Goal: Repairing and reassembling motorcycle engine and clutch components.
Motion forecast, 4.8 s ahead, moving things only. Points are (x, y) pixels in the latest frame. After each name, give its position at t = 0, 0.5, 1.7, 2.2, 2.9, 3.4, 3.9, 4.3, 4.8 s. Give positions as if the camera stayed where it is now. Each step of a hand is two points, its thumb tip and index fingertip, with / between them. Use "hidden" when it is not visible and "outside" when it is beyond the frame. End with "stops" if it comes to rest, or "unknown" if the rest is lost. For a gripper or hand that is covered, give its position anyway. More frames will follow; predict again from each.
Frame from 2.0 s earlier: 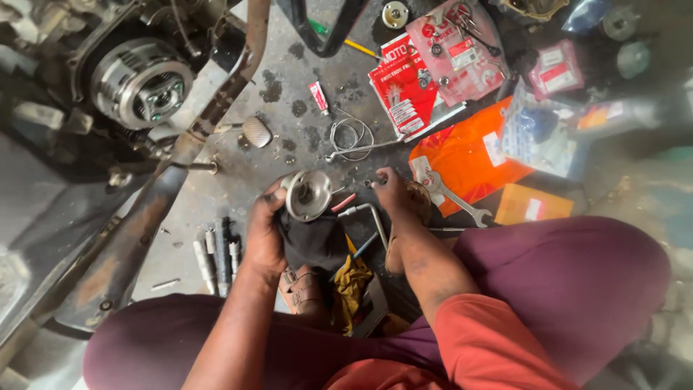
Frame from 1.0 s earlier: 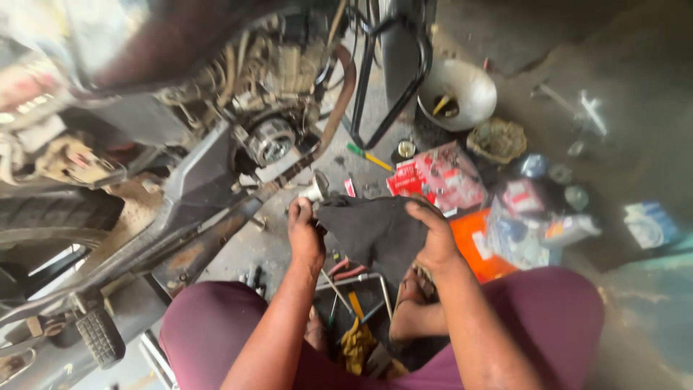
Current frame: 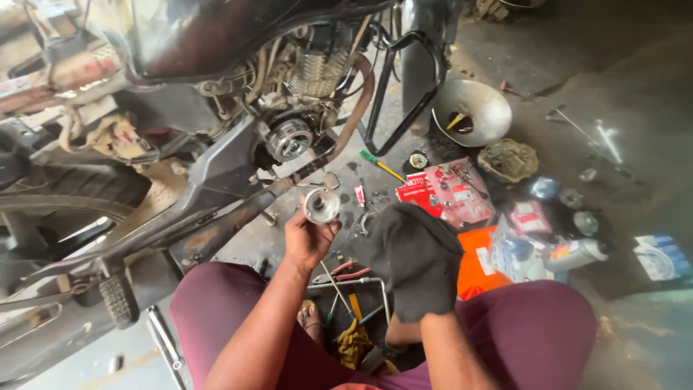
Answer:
round silver metal rotor with hollow shaft: (322, 206) (333, 209) (329, 223) (325, 224) (321, 227) (322, 220) (321, 222) (317, 220) (324, 225)
black cloth rag: (417, 258) (352, 228) (335, 262) (324, 273) (330, 258) (332, 233) (329, 234) (347, 235) (371, 232)
left hand: (307, 201)/(320, 194) (323, 204)/(334, 208) (319, 201)/(343, 213) (323, 204)/(340, 212) (308, 201)/(328, 211) (302, 199)/(340, 200) (312, 203)/(336, 204) (291, 194)/(336, 203) (309, 198)/(348, 207)
right hand: (360, 241)/(374, 231) (328, 253)/(338, 230) (348, 268)/(342, 245) (340, 279)/(335, 236) (337, 266)/(332, 236) (319, 258)/(326, 230) (319, 263)/(326, 233) (350, 252)/(343, 230) (336, 261)/(339, 246)

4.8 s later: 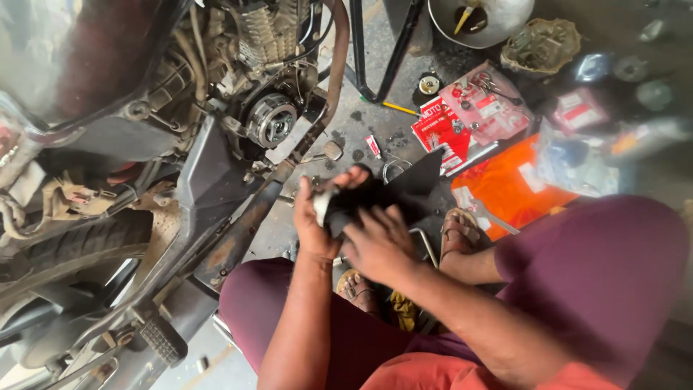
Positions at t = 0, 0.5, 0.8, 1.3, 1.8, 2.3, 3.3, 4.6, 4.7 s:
round silver metal rotor with hollow shaft: (324, 207) (330, 198) (321, 193) (308, 196) (310, 201) (301, 205) (312, 203) (298, 218) (293, 217)
black cloth rag: (381, 198) (349, 225) (336, 192) (359, 188) (340, 192) (330, 200) (337, 207) (331, 221) (340, 217)
left hand: (298, 180)/(345, 179) (311, 177)/(346, 177) (291, 174)/(341, 157) (282, 177)/(329, 164) (295, 182)/(335, 159) (289, 188)/(329, 172) (293, 186)/(331, 183) (283, 203)/(321, 193) (290, 189)/(329, 180)
right hand: (349, 242)/(347, 224) (350, 224)/(336, 205) (345, 220)/(334, 203) (355, 218)/(343, 199) (311, 241)/(309, 200) (308, 236)/(299, 213) (318, 250)/(308, 208) (334, 256)/(338, 225) (333, 266)/(331, 221)

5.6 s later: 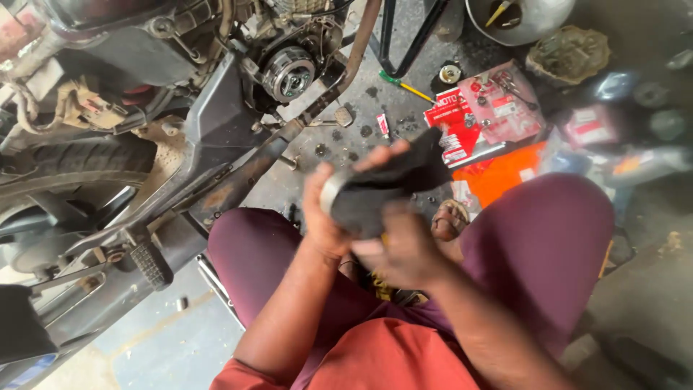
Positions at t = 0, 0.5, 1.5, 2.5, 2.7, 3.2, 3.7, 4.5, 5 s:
round silver metal rotor with hollow shaft: (335, 192) (346, 201) (320, 185) (334, 189) (343, 188) (376, 203) (395, 186) (379, 206) (390, 199)
black cloth rag: (381, 188) (372, 200) (343, 210) (365, 196) (366, 196) (409, 192) (375, 231) (378, 243) (396, 228)
left hand: (322, 162)/(385, 151) (337, 175)/(385, 164) (302, 192)/(330, 164) (315, 189)/(350, 166) (331, 190)/(355, 171) (390, 222)/(381, 184) (358, 201)/(365, 206) (360, 190)/(373, 193) (371, 214)/(370, 216)
right hand: (364, 234)/(371, 207) (350, 237)/(368, 205) (338, 262)/(356, 180) (367, 240)/(383, 189) (353, 237)/(376, 186) (405, 221)/(398, 186) (410, 201)/(417, 187) (381, 226)/(394, 178) (400, 246)/(421, 209)

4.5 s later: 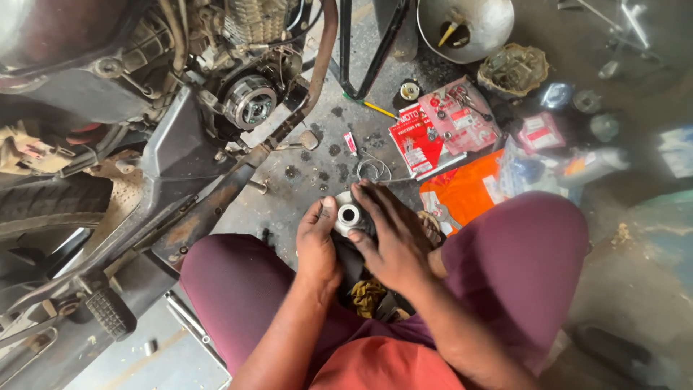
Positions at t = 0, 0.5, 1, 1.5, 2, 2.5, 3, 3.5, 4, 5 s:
round silver metal rotor with hollow shaft: (349, 213) (358, 205) (346, 204) (346, 208) (338, 206) (348, 222) (335, 156) (312, 104) (312, 104) (306, 96)
black cloth rag: (352, 251) (367, 235) (363, 191) (359, 186) (418, 175) (371, 291) stops
left hand: (330, 199)/(343, 202) (342, 221)/(340, 223) (323, 199)/(348, 186) (345, 203)/(363, 191) (314, 200)/(346, 184) (352, 238)/(358, 188) (319, 166)/(320, 157) (308, 137)/(287, 119) (310, 136)/(292, 118) (312, 137)/(298, 122)
right hand: (352, 232)/(360, 185) (371, 250)/(389, 213) (367, 218)/(360, 186) (363, 225)/(349, 200) (446, 156)/(447, 131) (370, 213)/(355, 208) (341, 169)/(346, 137) (302, 122)/(324, 88) (299, 117)/(326, 90) (299, 108)/(321, 83)

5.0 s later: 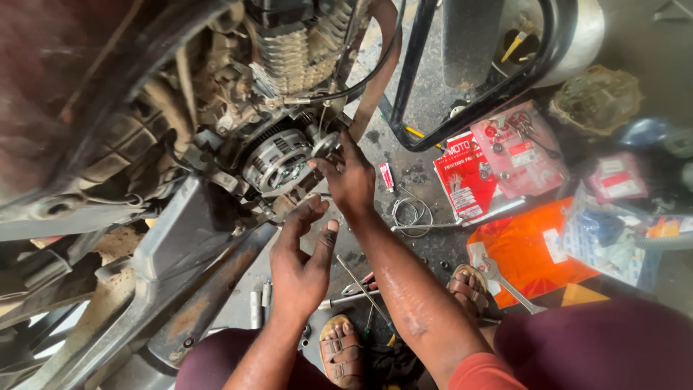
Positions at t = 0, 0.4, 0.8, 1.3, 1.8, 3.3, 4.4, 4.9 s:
round silver metal rotor with hollow shaft: (326, 146) (326, 156) (337, 163) (334, 159) (331, 156) (314, 172) hidden hidden
black clutch cable with metal adjuster end: (292, 101) (292, 101) (300, 118) (289, 111) (296, 117) (291, 118) (289, 145) (271, 137)
left hand: (334, 226)/(316, 200) (318, 179)/(301, 160) (328, 147)/(322, 141) (270, 124)/(268, 132) (267, 129)/(253, 125) (281, 177)/(273, 179) (270, 141)/(260, 132) (257, 129)/(245, 134)
right hand: (317, 161)/(345, 127) (316, 174)/(346, 135) (328, 173)/(344, 139) (309, 139)/(308, 115) (340, 152)/(356, 128) (296, 90)/(308, 99) (302, 158)/(302, 148) (283, 147)/(280, 140)

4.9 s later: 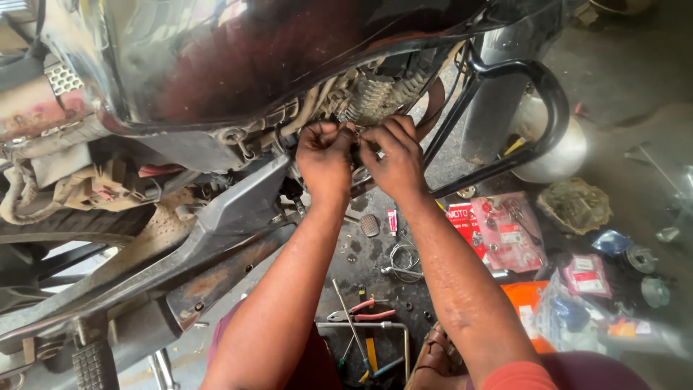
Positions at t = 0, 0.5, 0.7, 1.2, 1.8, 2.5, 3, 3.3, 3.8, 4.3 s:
black clutch cable with metal adjuster end: (356, 133) (350, 132) (348, 129) (345, 128) (340, 127) (333, 133) (335, 130) (342, 126) stops
left hand: (347, 125)/(336, 127) (342, 126)/(330, 136) (342, 123)/(329, 130) (338, 121)/(327, 128) (330, 128)/(323, 130) (320, 140)/(326, 129) (325, 135)/(327, 127) (331, 134)/(333, 129) (335, 125)/(347, 119) (341, 119)/(352, 121)
right hand: (365, 142)/(368, 135) (358, 146)/(359, 138) (358, 145)/(356, 135) (353, 142)/(351, 131) (348, 140)/(346, 131) (343, 136)/(341, 129) (345, 132)/(344, 120) (348, 131)/(345, 114) (341, 136)/(341, 112) (338, 136)/(335, 120)

